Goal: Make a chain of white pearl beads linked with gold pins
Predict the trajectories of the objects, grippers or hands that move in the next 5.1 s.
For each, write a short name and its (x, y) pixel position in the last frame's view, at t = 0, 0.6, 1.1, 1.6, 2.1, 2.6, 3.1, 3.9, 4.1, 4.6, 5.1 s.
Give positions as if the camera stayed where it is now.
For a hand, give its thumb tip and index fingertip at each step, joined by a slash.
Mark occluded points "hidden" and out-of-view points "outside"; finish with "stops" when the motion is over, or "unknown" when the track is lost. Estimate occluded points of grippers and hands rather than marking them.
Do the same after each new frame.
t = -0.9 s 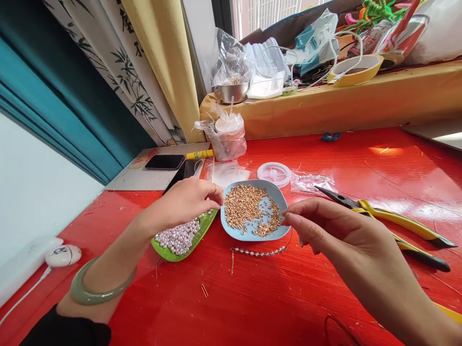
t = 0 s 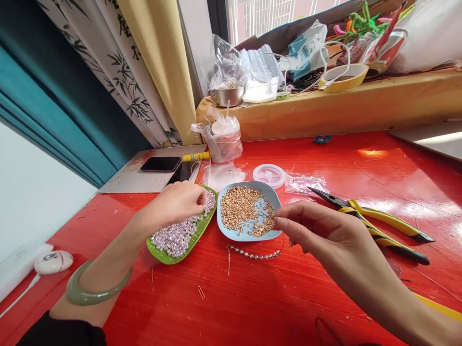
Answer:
pearl and gold bead strand: (254, 256) (262, 260) (265, 262) (266, 263) (261, 259) (261, 260) stops
white pearl bead: hidden (262, 227) (265, 233) (270, 234) hidden hidden hidden hidden hidden hidden hidden
left hand: (201, 204)/(202, 211) (262, 228)/(261, 223) (268, 234)/(263, 231) (270, 233)/(266, 235) (266, 226)/(270, 231) (247, 217)/(251, 224) (249, 221)/(249, 227) (272, 218)/(268, 225) (273, 218)/(268, 225) (275, 220)/(268, 227) (270, 222)/(264, 215)
right hand: (276, 219)/(272, 226) (275, 238)/(273, 254) (278, 241)/(274, 260) (270, 238)/(265, 249) (270, 232)/(266, 237) (275, 229)/(272, 240) (274, 230)/(271, 242) (278, 233)/(281, 253) stops

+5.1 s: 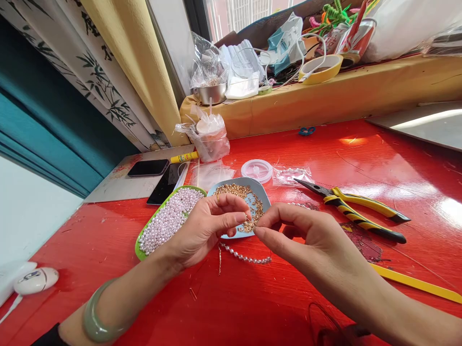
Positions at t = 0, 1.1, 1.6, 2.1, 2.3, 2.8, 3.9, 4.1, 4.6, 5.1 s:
pearl and gold bead strand: (245, 258) (246, 258) (246, 258) (247, 259) (246, 259) (242, 255) (226, 250) (226, 250) (230, 252) (242, 260)
white pearl bead: hidden hidden hidden hidden hidden hidden hidden hidden (199, 207) (239, 222)
left hand: (251, 216)/(246, 210) (253, 217)/(248, 216) (253, 218)/(249, 216) (254, 218)/(249, 216) (254, 220)/(249, 217) (244, 213)/(244, 200) (187, 221)/(192, 221) (187, 220)/(188, 224) (197, 206)/(201, 208) (243, 223)/(239, 219)
right hand: (260, 228)/(261, 247) (260, 227)/(259, 244) (262, 228)/(261, 244) (262, 230)/(261, 246) (262, 230)/(261, 246) (253, 224)/(253, 237) (253, 215)/(256, 228) (255, 213)/(255, 226) (257, 216)/(254, 223) (252, 231)/(250, 249)

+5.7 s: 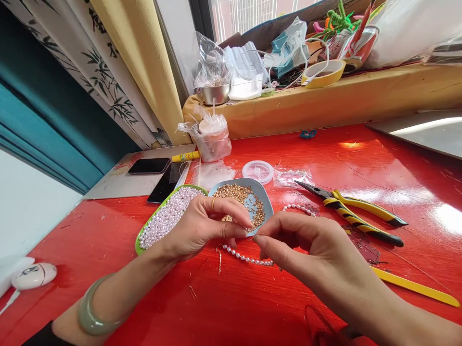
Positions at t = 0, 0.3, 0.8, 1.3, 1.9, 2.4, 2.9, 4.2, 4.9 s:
white pearl bead: (248, 230) (249, 229) (251, 235) (252, 237) (253, 238) (253, 239) (253, 238) hidden hidden
left hand: (251, 233)/(251, 226) (250, 231)/(252, 227) (246, 232)/(259, 234) (251, 234)/(258, 234) (253, 238)/(257, 239) (254, 239)/(256, 240) (254, 241)/(256, 241) (252, 227)/(260, 223) (242, 211)/(245, 215)
right hand: (263, 240)/(259, 259) (261, 238)/(257, 257) (267, 247)/(269, 263) (266, 246)/(271, 263) (268, 247)/(273, 264) (270, 248)/(276, 265) (269, 247)/(273, 263) (249, 229)/(247, 231) (254, 225)/(251, 236)

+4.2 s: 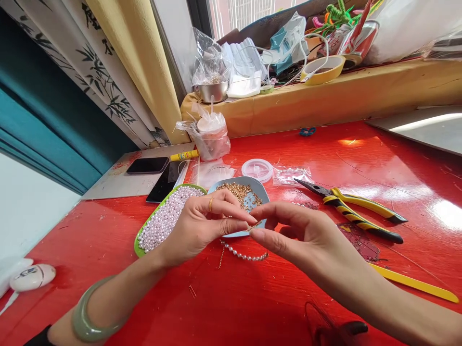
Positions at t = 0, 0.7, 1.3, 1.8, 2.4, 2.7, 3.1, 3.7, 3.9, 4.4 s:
left hand: (251, 225)/(259, 222) (241, 210)/(244, 213) (236, 216)/(237, 223) (243, 214)/(242, 218) (254, 219)/(245, 214) (254, 221)/(243, 215) (251, 220)/(251, 218) (251, 218)/(248, 222) (243, 206)/(238, 212) (220, 220)/(221, 223)
right hand: (248, 228)/(246, 230) (254, 223)/(250, 235) (254, 219)/(250, 230) (256, 222)/(253, 235) (262, 229)/(261, 248) (260, 230)/(259, 249) (254, 224)/(250, 238) (254, 223)/(251, 234) (254, 223)/(252, 237) (260, 215)/(256, 224)

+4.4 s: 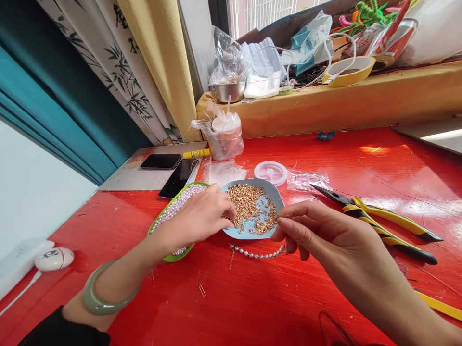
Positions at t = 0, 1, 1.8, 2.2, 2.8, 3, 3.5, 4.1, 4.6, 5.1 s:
pearl and gold bead strand: (258, 256) (253, 256) (244, 259) (247, 260) (244, 256) stops
left hand: (232, 221)/(232, 225) (234, 213)/(237, 218) (239, 219)/(238, 224) (238, 217)/(239, 221) (232, 211)/(235, 216) (233, 218)/(233, 223) (227, 210)/(234, 218) (233, 219)/(233, 225) (228, 210)/(233, 217) (198, 202)/(204, 206)
right hand: (279, 221)/(275, 230) (279, 208)/(277, 217) (274, 215)/(272, 226) (278, 217)/(275, 224) (277, 214)/(275, 221) (278, 214)/(275, 224) (276, 216)/(272, 223) (277, 215)/(273, 221) (280, 215)/(277, 218) (279, 216)/(274, 217)

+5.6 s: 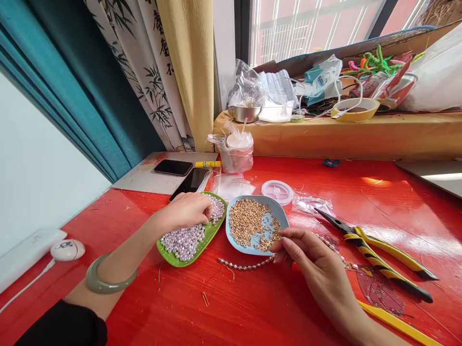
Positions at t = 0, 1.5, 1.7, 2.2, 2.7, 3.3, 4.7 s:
pearl and gold bead strand: (247, 267) (270, 274) (270, 273) (269, 273) (269, 273) (268, 273) (246, 262)
left hand: (206, 221)/(207, 224) (272, 248)/(264, 240) (274, 253)/(265, 241) (272, 253)/(266, 241) (271, 255)/(266, 242) (273, 254)/(266, 245) (281, 278)/(282, 270)
right hand: (284, 237)/(279, 238) (285, 263)/(291, 287) (288, 265)/(291, 288) (287, 264)/(291, 290) (287, 265)/(290, 288) (283, 263)/(283, 285) (274, 260)/(270, 272)

